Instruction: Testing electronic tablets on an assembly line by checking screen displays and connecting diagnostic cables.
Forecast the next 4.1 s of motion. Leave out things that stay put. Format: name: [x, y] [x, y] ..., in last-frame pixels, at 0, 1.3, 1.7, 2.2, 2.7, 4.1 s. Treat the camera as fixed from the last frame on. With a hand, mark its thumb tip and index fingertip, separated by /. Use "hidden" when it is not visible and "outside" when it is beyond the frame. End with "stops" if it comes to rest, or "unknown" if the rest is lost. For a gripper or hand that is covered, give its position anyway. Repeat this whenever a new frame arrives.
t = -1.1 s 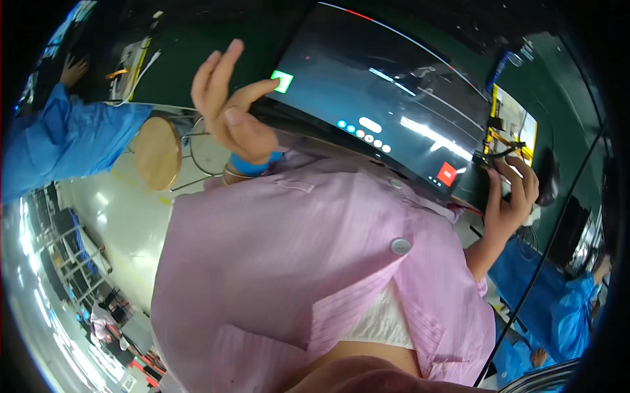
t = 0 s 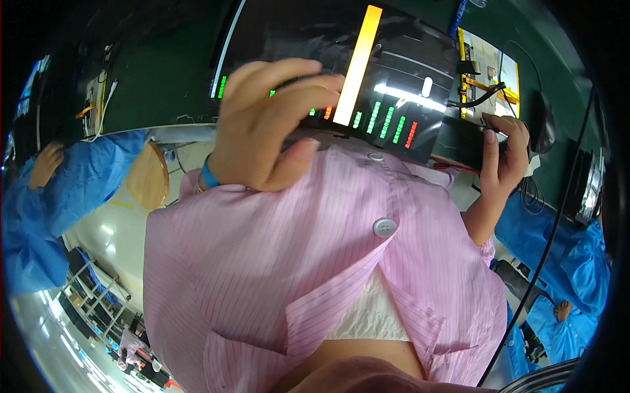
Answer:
black touchscreen tablet: [335, 74] [339, 68] [340, 69] [344, 72] stops
black diagnostic cable plug: [490, 123] [450, 111] [458, 115] [459, 118] [462, 120] [481, 139]
left hand: [311, 141]/[328, 100] [280, 129]/[206, 16] [283, 134]/[208, 17] [282, 136]/[209, 18] [284, 136]/[222, 18] [287, 122]/[261, 34]
right hand: [485, 129]/[487, 117] [450, 118]/[458, 109] [453, 123]/[461, 111] [451, 124]/[462, 110] [453, 122]/[464, 113] [480, 138]/[492, 130]

